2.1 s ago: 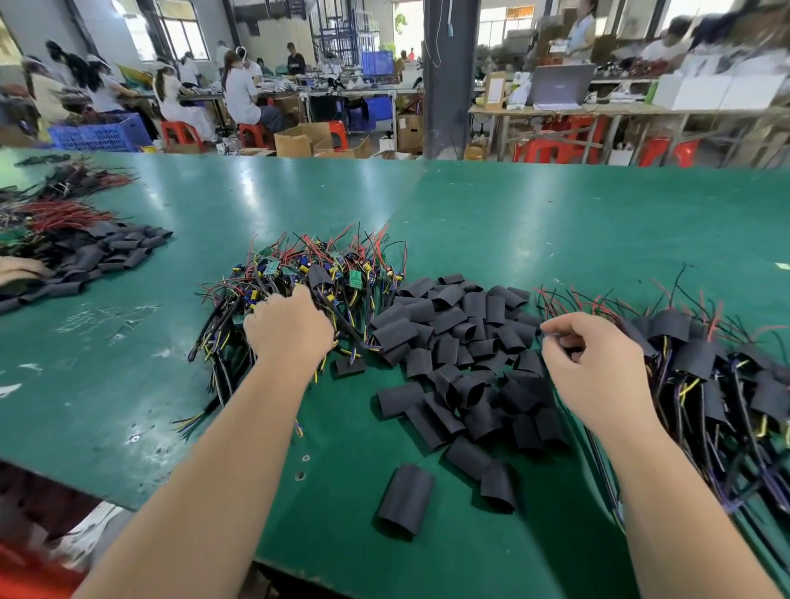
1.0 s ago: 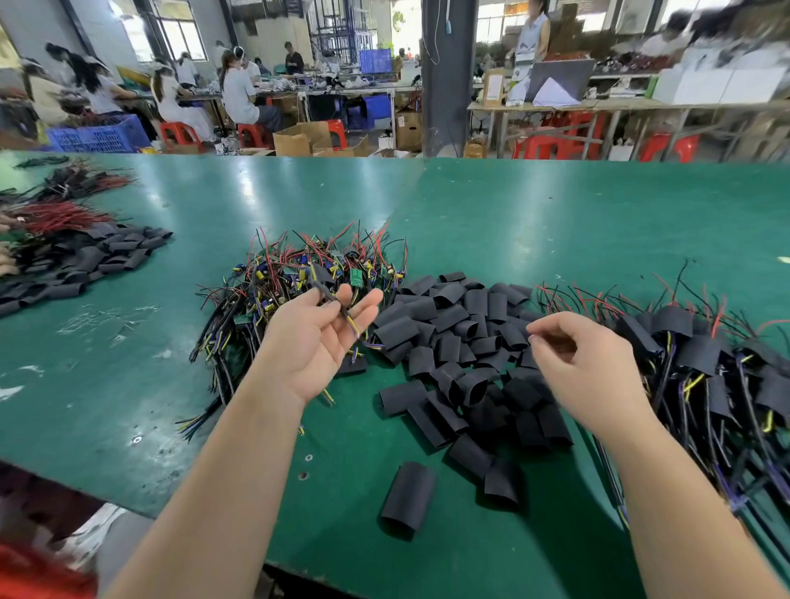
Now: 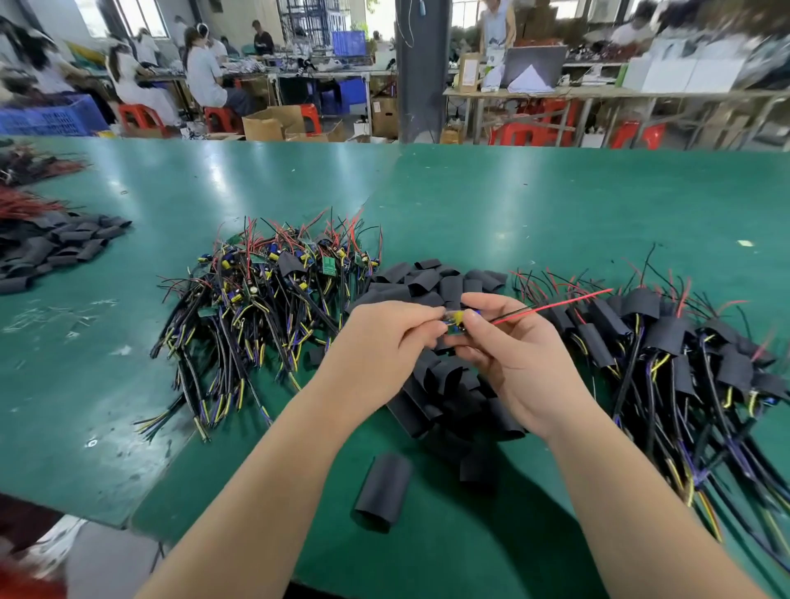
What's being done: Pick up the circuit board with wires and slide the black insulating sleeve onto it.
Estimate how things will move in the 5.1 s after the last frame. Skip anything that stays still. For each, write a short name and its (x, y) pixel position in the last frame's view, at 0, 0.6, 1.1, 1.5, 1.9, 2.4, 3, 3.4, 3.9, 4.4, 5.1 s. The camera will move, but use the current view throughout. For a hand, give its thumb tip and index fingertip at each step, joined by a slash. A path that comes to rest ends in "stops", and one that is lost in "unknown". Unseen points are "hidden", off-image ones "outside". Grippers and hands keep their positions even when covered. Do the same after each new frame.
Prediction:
circuit board with wires: (454, 321) (407, 318) (407, 320) (393, 308) (401, 311) (424, 328) (427, 328) (428, 328) (438, 330) (437, 340) (438, 341)
black insulating sleeve: (383, 490) (391, 487) (398, 434) (579, 271) (582, 272) (571, 278) (472, 327) (473, 326) (472, 324) (465, 333) (466, 341)
left hand: (437, 319)/(448, 302) (380, 320)/(387, 318) (379, 321)/(386, 324) (359, 313)/(369, 319) (367, 314)/(376, 319) (392, 323)/(398, 330) (399, 329)/(404, 335) (400, 329)/(406, 338) (411, 334)/(417, 343) (415, 335)/(420, 355) (417, 338)/(420, 354)
right hand: (469, 318)/(464, 301) (385, 509)/(355, 462) (388, 449)/(369, 414) (578, 284)/(591, 269) (594, 280)/(586, 281) (578, 286)/(566, 263) (471, 344)/(469, 306) (471, 331)/(465, 311) (479, 328)/(463, 310) (466, 337)/(453, 315) (454, 368)/(454, 325)

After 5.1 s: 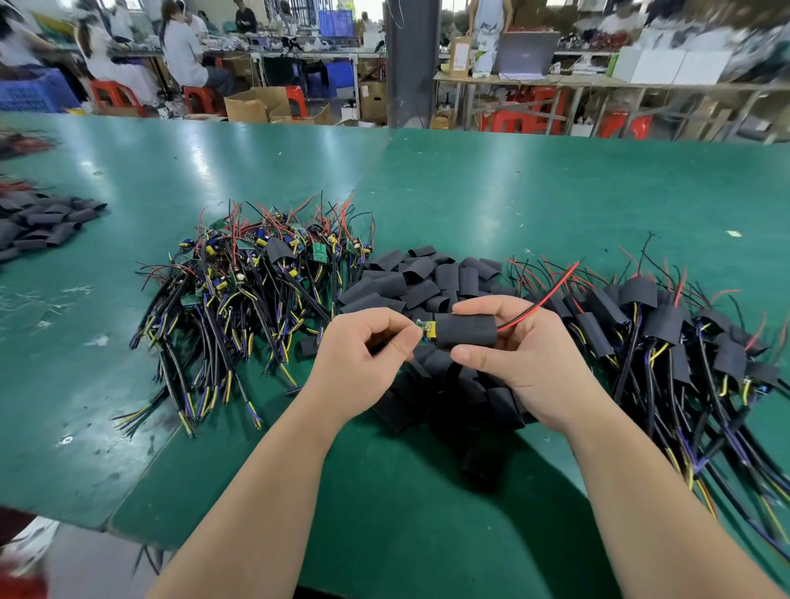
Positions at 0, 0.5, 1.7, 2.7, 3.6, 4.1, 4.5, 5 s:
circuit board with wires: (437, 330) (436, 330) (452, 331) (456, 337) (621, 259) (620, 283) (619, 303) (619, 303)
black insulating sleeve: (465, 330) (464, 332) (463, 331) (459, 338) (621, 258) (620, 283) (619, 303) (619, 303)
circuit board with wires: hidden hidden hidden hidden hidden hidden (324, 197) (464, 311)
left hand: (416, 326)/(419, 343) (416, 325)/(420, 346) (425, 335)/(429, 350) (428, 336)/(428, 352) (350, 299)/(363, 302) (304, 320)/(285, 300) (308, 285)/(320, 258) (406, 317)/(418, 297)
right hand: (455, 357)/(454, 313) (443, 355)/(450, 318) (452, 353)/(449, 313) (433, 358)/(436, 314) (629, 250)/(659, 242) (561, 307)/(563, 284) (515, 314)/(507, 297) (480, 305)/(483, 305)

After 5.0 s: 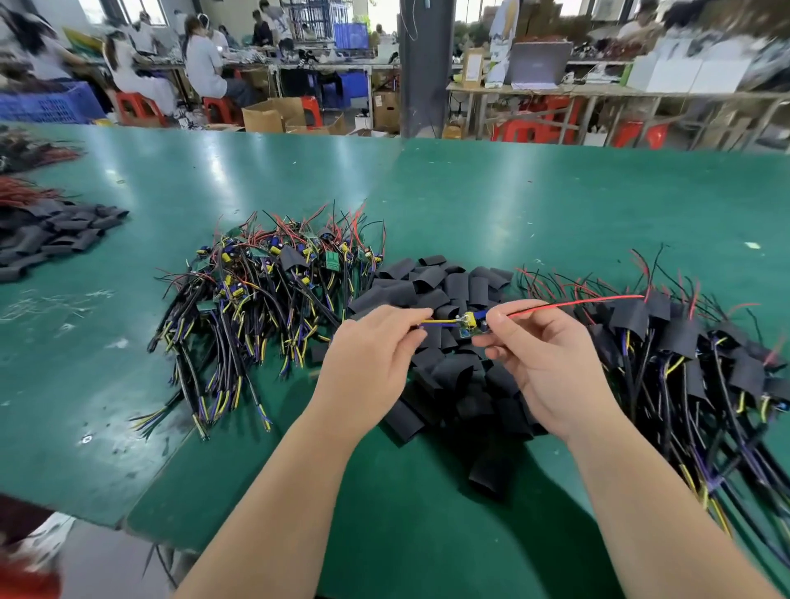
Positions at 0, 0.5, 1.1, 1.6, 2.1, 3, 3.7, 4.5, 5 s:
circuit board with wires: (473, 321) (423, 314) (393, 299) (399, 304) (400, 304) (423, 321) (443, 331) (458, 337) (460, 338)
black insulating sleeve: hidden hidden (483, 333) (507, 312) (528, 303) (564, 287) (486, 329) (461, 337) (461, 338)
left hand: (415, 327)/(427, 307) (390, 328)/(402, 320) (358, 321)/(378, 304) (364, 324)/(386, 306) (365, 324)/(388, 303) (386, 329)/(407, 315) (400, 330)/(422, 313) (399, 343)/(425, 306) (411, 345)/(420, 270)
right hand: (488, 316)/(491, 315) (455, 348)/(456, 324) (475, 354)/(519, 366) (494, 320)/(495, 331) (450, 352)/(507, 379) (590, 280)/(574, 263) (478, 322)/(476, 317) (445, 335)/(456, 301) (445, 341)/(473, 273)

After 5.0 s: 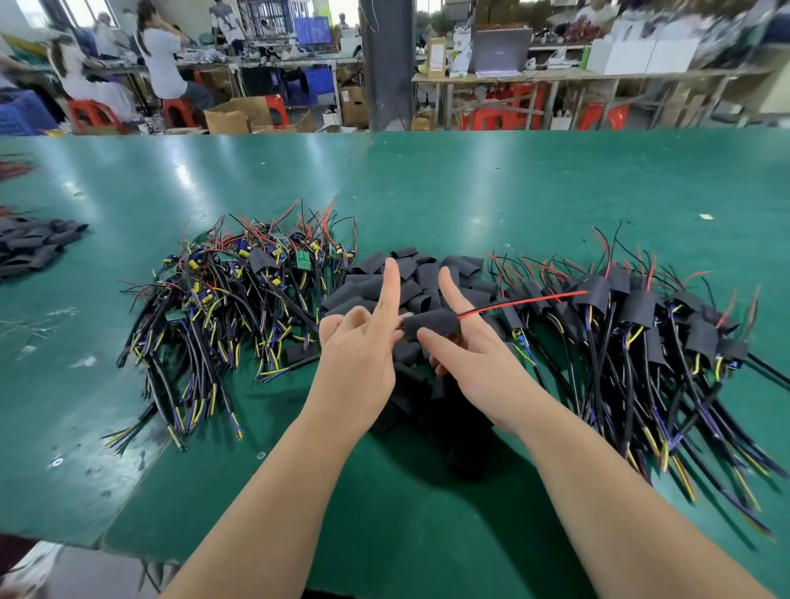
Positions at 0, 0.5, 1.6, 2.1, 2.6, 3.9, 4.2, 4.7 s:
circuit board with wires: (430, 325) (601, 237) hidden hidden (539, 283) stops
black insulating sleeve: (431, 325) (601, 236) hidden hidden (539, 283) stops
circuit board with wires: hidden hidden hidden hidden (257, 230) (395, 294) (391, 298) (374, 287)
black insulating sleeve: (398, 393) (398, 393) (398, 393) (398, 393) (398, 393) hidden (396, 389) (481, 275)
left hand: (385, 337)/(387, 261) (356, 306)/(354, 300) (293, 311)/(309, 319) (208, 326)/(205, 333) (222, 278)/(229, 241) (370, 302)/(374, 319) (362, 307)/(367, 319) (341, 303)/(354, 312)
right hand: (417, 329)/(440, 261) (605, 246)/(621, 249) (527, 300)/(516, 293) (524, 298)/(512, 291) (502, 308)/(491, 299) (384, 406)/(389, 388) (385, 395)/(395, 372) (499, 278)/(483, 272)

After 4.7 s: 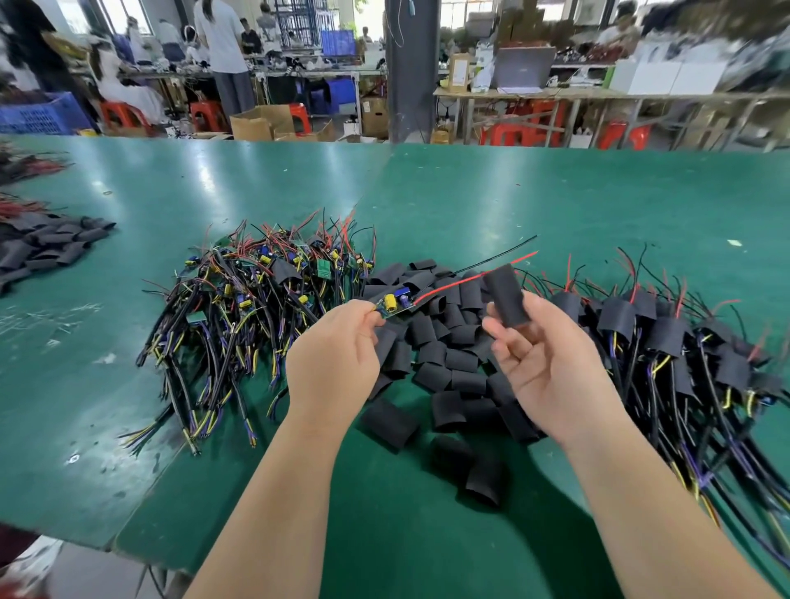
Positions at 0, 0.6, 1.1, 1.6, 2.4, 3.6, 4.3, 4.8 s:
circuit board with wires: (395, 301) (393, 301) (403, 311) (404, 311) (411, 316) (457, 338) (464, 345) (464, 337)
black insulating sleeve: (506, 296) (571, 281) (559, 343) (510, 341) (581, 291) (488, 327) (470, 342) (474, 336)
left hand: (361, 316)/(373, 325) (359, 312)/(373, 329) (368, 318)/(382, 331) (367, 318)/(382, 329) (375, 323)/(389, 331) (418, 341)/(433, 346) (431, 347)/(429, 358) (428, 333)/(433, 338)
right hand: (525, 301)/(507, 293) (583, 284)/(571, 294) (563, 299)/(549, 302) (475, 347)/(501, 292) (623, 282)/(579, 274) (484, 323)/(495, 316) (453, 333)/(461, 329) (451, 340)/(464, 326)

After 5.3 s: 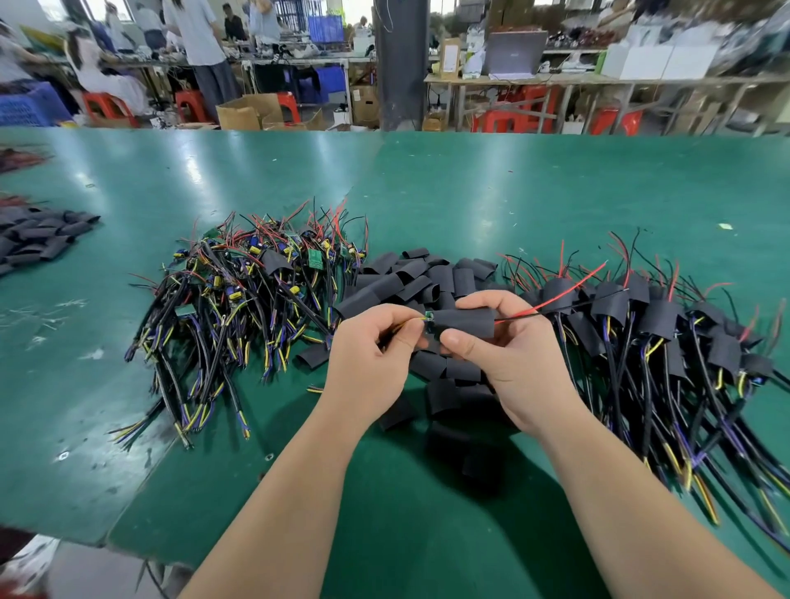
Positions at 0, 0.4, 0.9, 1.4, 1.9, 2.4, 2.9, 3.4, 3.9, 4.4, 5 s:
circuit board with wires: (452, 322) (453, 331) (438, 323) (584, 257) (579, 274) (575, 290) (571, 305) stops
black insulating sleeve: (464, 324) (457, 332) (439, 323) (584, 256) (579, 274) (575, 290) (571, 305) stops
circuit board with wires: hidden hidden hidden hidden hidden hidden (335, 251) (448, 322) (425, 323) (403, 308) (399, 306)
black insulating sleeve: (395, 414) (395, 414) (395, 414) (395, 414) (395, 414) (395, 414) (395, 414) (395, 414) (395, 414) (387, 400) (434, 341)
left hand: (414, 321)/(426, 324) (418, 333)/(424, 340) (400, 317)/(406, 299) (350, 299)/(350, 307) (294, 344)/(255, 311) (274, 333)/(257, 295) (309, 277)/(312, 268) (417, 318)/(424, 303) (405, 321)/(409, 341) (379, 316)/(388, 326) (377, 313)/(381, 326)
right hand: (445, 340)/(460, 306) (439, 345)/(450, 307) (430, 334)/(454, 280) (593, 258)/(606, 264) (542, 306)/(533, 295) (520, 311)/(509, 307) (490, 328)/(479, 320) (457, 335)/(454, 307) (430, 342)/(450, 318) (375, 421)/(409, 410) (421, 347)/(436, 316)

